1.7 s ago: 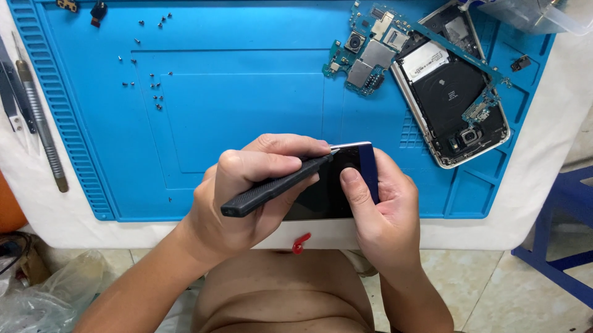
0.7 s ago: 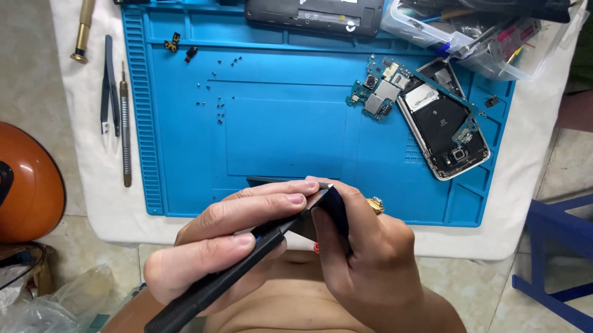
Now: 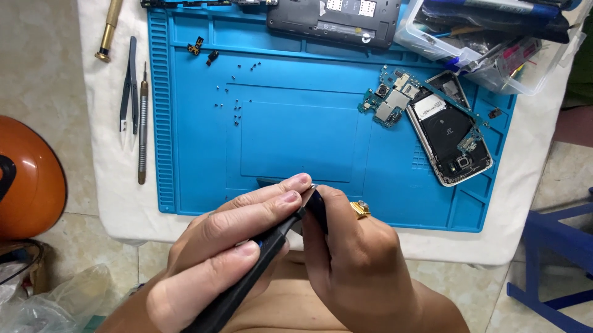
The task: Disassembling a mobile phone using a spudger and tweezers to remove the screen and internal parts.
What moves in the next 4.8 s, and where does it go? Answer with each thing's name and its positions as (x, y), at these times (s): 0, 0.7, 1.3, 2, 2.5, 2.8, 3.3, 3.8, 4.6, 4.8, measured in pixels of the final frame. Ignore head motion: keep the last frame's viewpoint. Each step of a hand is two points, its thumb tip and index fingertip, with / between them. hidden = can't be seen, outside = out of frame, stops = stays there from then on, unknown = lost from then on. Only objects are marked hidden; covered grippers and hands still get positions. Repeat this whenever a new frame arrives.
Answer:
black iFixit pry tool: (255, 268) (251, 306) (248, 302) (242, 293) (226, 294) (244, 290) (247, 292) (248, 295) (253, 288) (253, 284)
left hand: (245, 282)/(252, 252) (260, 292)/(254, 290) (261, 274)/(248, 289) (225, 286)/(247, 273) (220, 292)/(247, 270) (229, 287)/(253, 267) (259, 264)/(256, 270) (240, 285)/(251, 276) (266, 251)/(256, 268) (264, 250)/(256, 265)
right hand: (308, 217)/(305, 197) (292, 241)/(291, 233) (285, 243)/(284, 232) (286, 232)/(284, 229) (285, 234)/(285, 230) (286, 229)/(287, 225) stops

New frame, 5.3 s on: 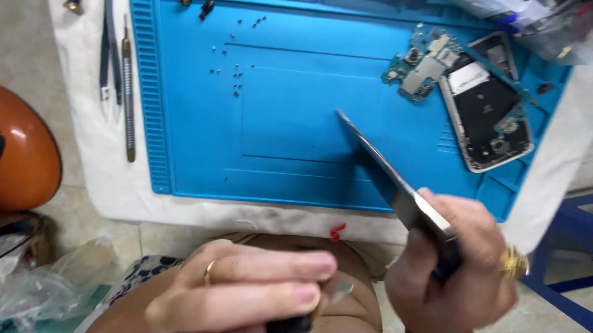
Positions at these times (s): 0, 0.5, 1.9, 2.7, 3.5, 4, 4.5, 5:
blue-trimmed smartphone: (394, 192) (350, 184) (341, 175) (339, 187) (340, 190) (330, 192) (330, 192) (369, 174)
black iFixit pry tool: (279, 234) (306, 181) (316, 159) (299, 147) (297, 158) (301, 119) (299, 120) (352, 205)
left hand: outside/(305, 296) (338, 182)/(322, 169) (334, 164)/(319, 143) (335, 156)/(312, 135) (337, 166)/(313, 146) (339, 142)/(311, 120) (339, 145)/(310, 123) (336, 186)/(355, 161)
right hand: (421, 232)/(423, 202) (390, 165)/(379, 155) (375, 158)/(368, 146) (376, 181)/(374, 167) (376, 185)/(375, 171) (376, 188)/(373, 174) (376, 188)/(373, 175) (381, 175)/(379, 164)

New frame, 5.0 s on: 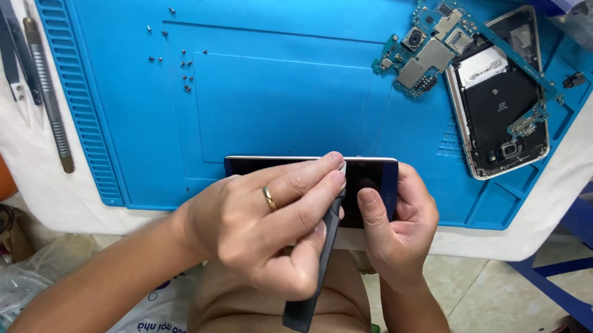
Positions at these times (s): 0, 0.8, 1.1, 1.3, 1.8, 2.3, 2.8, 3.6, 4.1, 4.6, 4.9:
blue-trimmed smartphone: (352, 185) (328, 199) (310, 193) (295, 184) (283, 195) (296, 191) (296, 186) (291, 184) (296, 176) (297, 170) (300, 169)
black iFixit pry tool: (324, 245) (287, 195) (266, 132) (226, 115) (151, 173) (179, 169) (217, 104) (219, 66) (232, 88) (182, 201) (195, 204)
left hand: (306, 219)/(329, 189) (328, 190)/(309, 186) (323, 155)/(288, 141) (292, 144)/(239, 127) (236, 189)/(179, 176) (255, 188)/(232, 173) (288, 153)/(213, 133) (292, 140)/(217, 107) (298, 132)/(240, 109) (238, 186)/(203, 174) (237, 187)/(205, 176)
right hand: (365, 190)/(365, 171) (363, 189)/(363, 171) (359, 189)/(360, 165) (348, 177)/(343, 154) (338, 193)/(333, 169) (342, 185)/(337, 163) (345, 180)/(344, 158) (346, 176)/(344, 157) (344, 160)/(343, 143) (351, 147)/(353, 148) (353, 147)/(355, 140)

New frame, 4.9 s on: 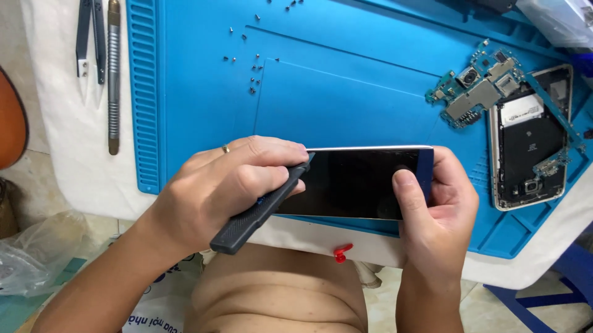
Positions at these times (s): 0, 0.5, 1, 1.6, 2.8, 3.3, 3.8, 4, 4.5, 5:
blue-trimmed smartphone: (345, 182) (349, 182) (347, 196) (350, 205) (348, 201) (351, 197) (346, 187) (350, 194) (360, 204) (361, 205)
black iFixit pry tool: (264, 204) (256, 152) (259, 90) (255, 93) (203, 179) (219, 201) (231, 121) (227, 106) (240, 96) (244, 94)
left hand: (300, 193)/(282, 179) (293, 163)/(278, 149) (302, 127)/(263, 123) (302, 125)/(267, 123) (271, 183)/(239, 177) (270, 190)/(247, 192) (273, 150)/(243, 140) (271, 142)/(233, 132) (281, 135)/(267, 128) (282, 134)/(274, 124)
right hand: (403, 169)/(402, 162) (402, 169)/(403, 164) (412, 169)/(403, 155) (417, 168)/(402, 151) (412, 166)/(398, 147) (412, 166)/(401, 151) (406, 162)/(400, 151) (410, 162)/(403, 145) (419, 165)/(412, 138) (420, 164)/(411, 136)

